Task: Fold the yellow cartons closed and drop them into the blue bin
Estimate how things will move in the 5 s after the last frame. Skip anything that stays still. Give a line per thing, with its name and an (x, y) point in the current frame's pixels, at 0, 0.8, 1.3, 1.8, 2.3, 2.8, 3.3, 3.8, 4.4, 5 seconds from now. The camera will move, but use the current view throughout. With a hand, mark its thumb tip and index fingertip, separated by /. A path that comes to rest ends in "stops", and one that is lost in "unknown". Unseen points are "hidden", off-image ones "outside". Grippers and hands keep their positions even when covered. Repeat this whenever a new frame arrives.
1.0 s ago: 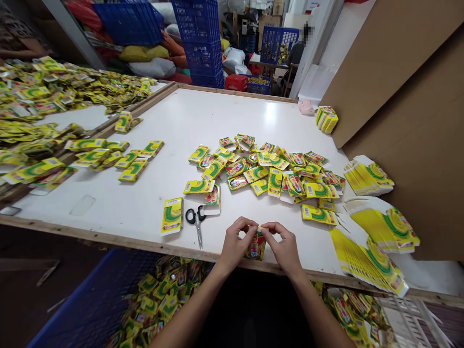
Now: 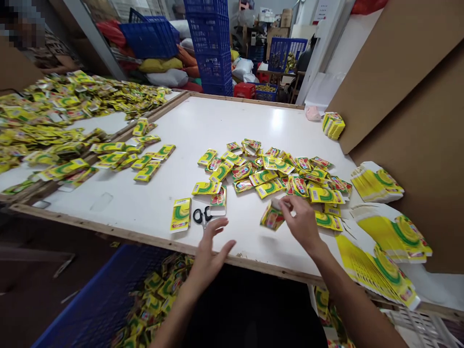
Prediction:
yellow carton: (273, 217) (266, 245) (267, 247) (266, 247) hidden hidden hidden hidden hidden hidden
yellow carton: (218, 199) (218, 199) (218, 199) (218, 199) (218, 199) (222, 197) (231, 209) (260, 244) stops
left hand: (234, 241)/(230, 224) (264, 239)/(269, 233) (265, 238)/(269, 234) (268, 238)/(272, 236) (196, 251)/(200, 247) (221, 217)/(227, 206) (234, 218)/(236, 202) (260, 234)/(258, 227) (261, 234)/(263, 233) (263, 234)/(266, 233)
right hand: (280, 204)/(277, 206) (272, 233)/(268, 237) (272, 239)/(269, 236) (274, 239)/(271, 237) (232, 215)/(229, 210) (244, 206)/(240, 206) (245, 207)/(238, 205) (271, 230)/(269, 225) (268, 236)/(264, 232) (270, 236)/(266, 233)

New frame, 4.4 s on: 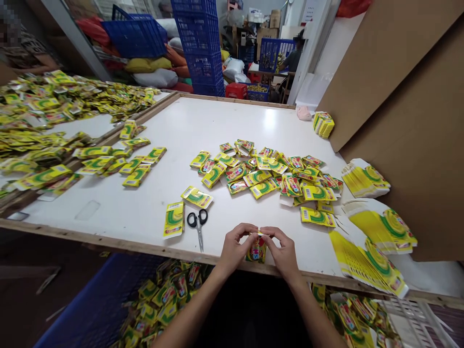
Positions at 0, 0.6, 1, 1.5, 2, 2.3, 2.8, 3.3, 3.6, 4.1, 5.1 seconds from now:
yellow carton: (256, 248) (256, 248) (195, 264) hidden hidden hidden hidden hidden hidden hidden hidden
yellow carton: (264, 189) (264, 189) (264, 189) (256, 215) (254, 239) (257, 245) (258, 246) (257, 246) (251, 246) hidden hidden
yellow carton: hidden hidden hidden hidden hidden hidden hidden hidden (291, 186) (284, 190) (255, 245)
left hand: (256, 235)/(258, 234) (258, 235)/(260, 233) (193, 247)/(195, 239) (230, 245)/(235, 241) (255, 235)/(248, 220) (256, 237)/(256, 232) (256, 234)/(259, 232) (257, 232)/(259, 232) (247, 235)/(251, 233) (200, 241)/(202, 233) (255, 239)/(257, 233)
right hand: (263, 237)/(259, 233) (265, 236)/(261, 234) (257, 204)/(258, 197) (247, 222)/(252, 213) (265, 236)/(266, 228) (266, 234)/(263, 231) (262, 235)/(259, 234) (264, 231)/(261, 233) (269, 228)/(265, 226) (277, 199)/(286, 190) (265, 234)/(260, 233)

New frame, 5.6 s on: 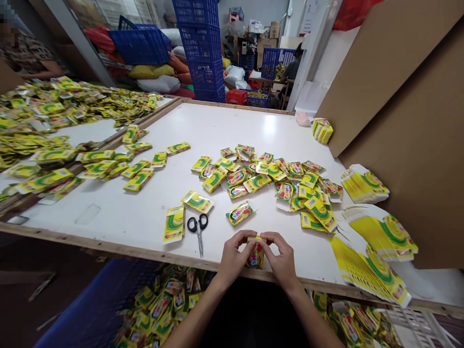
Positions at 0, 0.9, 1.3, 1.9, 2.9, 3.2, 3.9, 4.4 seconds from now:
yellow carton: (254, 253) (234, 251) hidden hidden hidden hidden hidden hidden
yellow carton: (241, 214) (241, 214) (235, 222) (256, 250) (255, 252) (253, 253) hidden hidden
yellow carton: (285, 193) (285, 193) (285, 193) (285, 193) (285, 193) (285, 193) (280, 200) (268, 247)
left hand: (255, 241)/(258, 236) (228, 243)/(231, 236) (198, 244)/(196, 231) (257, 244)/(256, 238) (258, 233)/(258, 233) (257, 239)/(260, 239) (199, 246)/(202, 239) (261, 246)/(259, 232)
right hand: (262, 241)/(260, 238) (259, 224)/(257, 217) (249, 218)/(249, 223) (265, 239)/(261, 239) (261, 233)/(260, 235) (262, 240)/(259, 241) (284, 208)/(278, 209) (278, 232)/(274, 226)

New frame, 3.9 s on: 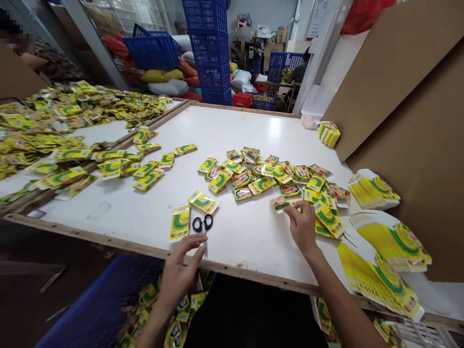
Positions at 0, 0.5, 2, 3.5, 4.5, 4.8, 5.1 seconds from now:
yellow carton: (286, 203) (273, 250) (266, 258) hidden hidden hidden hidden
yellow carton: (328, 217) (328, 217) (328, 217) (264, 260) stops
left hand: (205, 246)/(207, 239) (266, 248)/(264, 234) (268, 245)/(271, 244) (264, 260)/(267, 242) (264, 246)/(271, 244) (264, 245)/(269, 240) (266, 243)/(269, 241)
right hand: (290, 211)/(283, 212) (283, 235)/(279, 229) (276, 247)/(271, 245) (280, 265)/(286, 261) (274, 245)/(268, 245) stops

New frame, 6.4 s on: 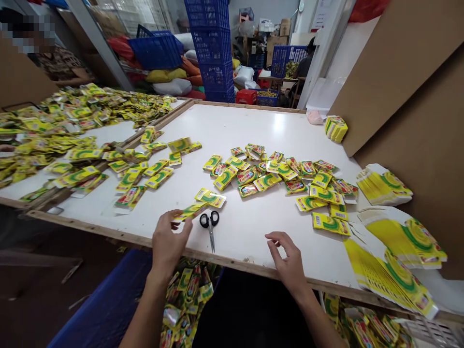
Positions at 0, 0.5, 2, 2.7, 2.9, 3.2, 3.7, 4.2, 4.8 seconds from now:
yellow carton: (188, 213) (263, 241) (266, 249) (267, 247) (267, 250) (267, 249) (203, 255) hidden hidden
yellow carton: (211, 198) (211, 198) (211, 198) (211, 198) (211, 198) (211, 198) (211, 198) (228, 199) (270, 248)
black-handled scissors: (210, 228) (210, 229) (145, 218) stops
left hand: (195, 220)/(188, 213) (212, 223)/(208, 214) (264, 244)/(269, 237) (266, 238)/(268, 230) (267, 240)/(271, 236) (268, 237)/(270, 237) (212, 239)/(215, 235) (233, 206)/(232, 205) (269, 242)/(272, 240)
right hand: (269, 244)/(263, 239) (264, 243)/(266, 240) (272, 243)/(266, 243) (275, 237)/(272, 229) (272, 241)/(268, 236) (274, 238)/(270, 237) (280, 244)/(275, 240) (268, 240)/(264, 235) (277, 241)/(270, 240)

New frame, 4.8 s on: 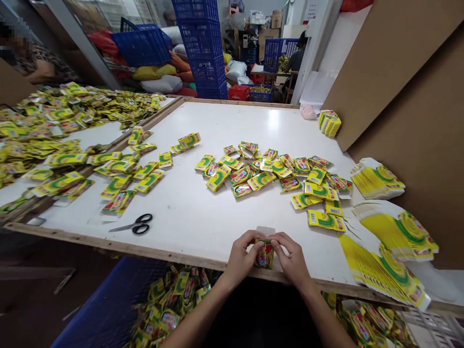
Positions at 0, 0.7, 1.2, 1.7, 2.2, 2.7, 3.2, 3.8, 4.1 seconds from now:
bunch of yellow cartons: (133, 184) (133, 184) (133, 184) (133, 184) (169, 182) (196, 181) (214, 193) (220, 200) (221, 213)
heap of yellow cartons: (249, 171) (249, 171) (249, 171) (249, 171) (249, 171) (249, 171) (257, 179) (256, 194) (256, 212)
left hand: (264, 244)/(267, 242) (267, 242)/(270, 240) (267, 246)/(272, 243) (171, 238)/(173, 228) unknown
right hand: (272, 242)/(265, 241) (272, 244)/(269, 241) (274, 246)/(270, 245) (276, 241)/(270, 241) (270, 233)/(266, 232) (264, 231)/(261, 230) (273, 162)/(272, 159) (251, 176)/(253, 166) (266, 202)/(263, 190)

